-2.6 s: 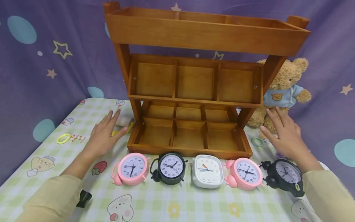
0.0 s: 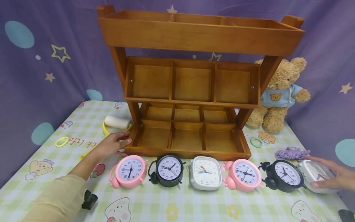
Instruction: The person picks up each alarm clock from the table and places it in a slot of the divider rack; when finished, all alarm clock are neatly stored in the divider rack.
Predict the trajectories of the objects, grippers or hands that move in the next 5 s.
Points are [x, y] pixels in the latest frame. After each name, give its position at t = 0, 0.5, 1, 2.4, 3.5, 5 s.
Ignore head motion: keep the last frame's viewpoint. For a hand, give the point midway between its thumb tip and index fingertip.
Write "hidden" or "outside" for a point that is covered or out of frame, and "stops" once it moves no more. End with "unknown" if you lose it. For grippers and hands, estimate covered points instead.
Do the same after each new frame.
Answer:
white square alarm clock: [318, 176] [318, 176] hidden [263, 144] [214, 134] [160, 128]

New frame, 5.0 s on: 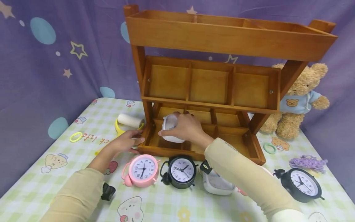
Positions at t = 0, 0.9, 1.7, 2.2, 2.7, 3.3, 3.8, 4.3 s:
white square alarm clock: [175, 128] [168, 134] stops
right hand: [163, 124] [156, 132] [153, 134] [156, 129] [164, 125] [179, 124] [199, 127] [230, 132]

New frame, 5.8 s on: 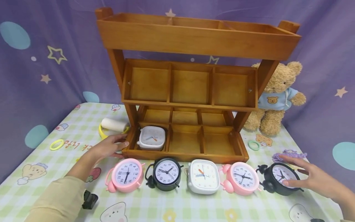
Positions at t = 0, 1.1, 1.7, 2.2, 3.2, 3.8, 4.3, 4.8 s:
black twin-bell alarm clock: [283, 178] [283, 178] [288, 170] [278, 159] [236, 140] [214, 134] [198, 133] [188, 135]
right hand: [276, 168] [274, 173] [278, 164] [270, 154] [228, 137] [206, 133] [192, 132] [183, 132]

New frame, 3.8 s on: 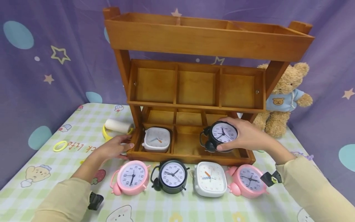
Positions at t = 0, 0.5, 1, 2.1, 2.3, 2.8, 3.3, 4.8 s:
black twin-bell alarm clock: [222, 136] [205, 135] [194, 136] [191, 141] stops
right hand: [213, 135] [198, 133] [188, 134] [184, 138] [184, 138] [191, 134] [208, 134] [252, 172]

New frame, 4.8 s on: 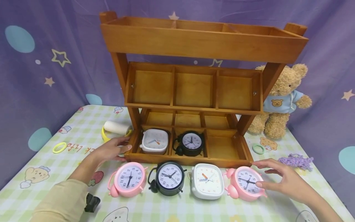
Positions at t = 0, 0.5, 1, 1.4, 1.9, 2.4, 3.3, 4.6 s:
pink twin-bell alarm clock: [247, 183] [246, 183] [247, 183] [248, 183] [254, 176] [252, 163] [230, 143] [224, 145]
right hand: [250, 174] [246, 181] [243, 181] [244, 181] [250, 175] [247, 161] [226, 142] [219, 146]

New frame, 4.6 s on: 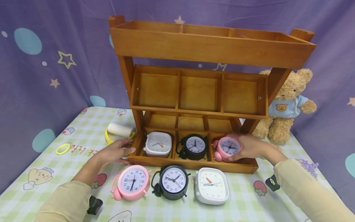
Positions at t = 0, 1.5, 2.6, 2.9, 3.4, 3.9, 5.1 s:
white square alarm clock: [212, 185] [212, 185] [212, 185] [212, 185] [213, 190] [217, 179] [183, 109]
right hand: [223, 150] [223, 166] [210, 185] [210, 185] [210, 188] [214, 177] [183, 110]

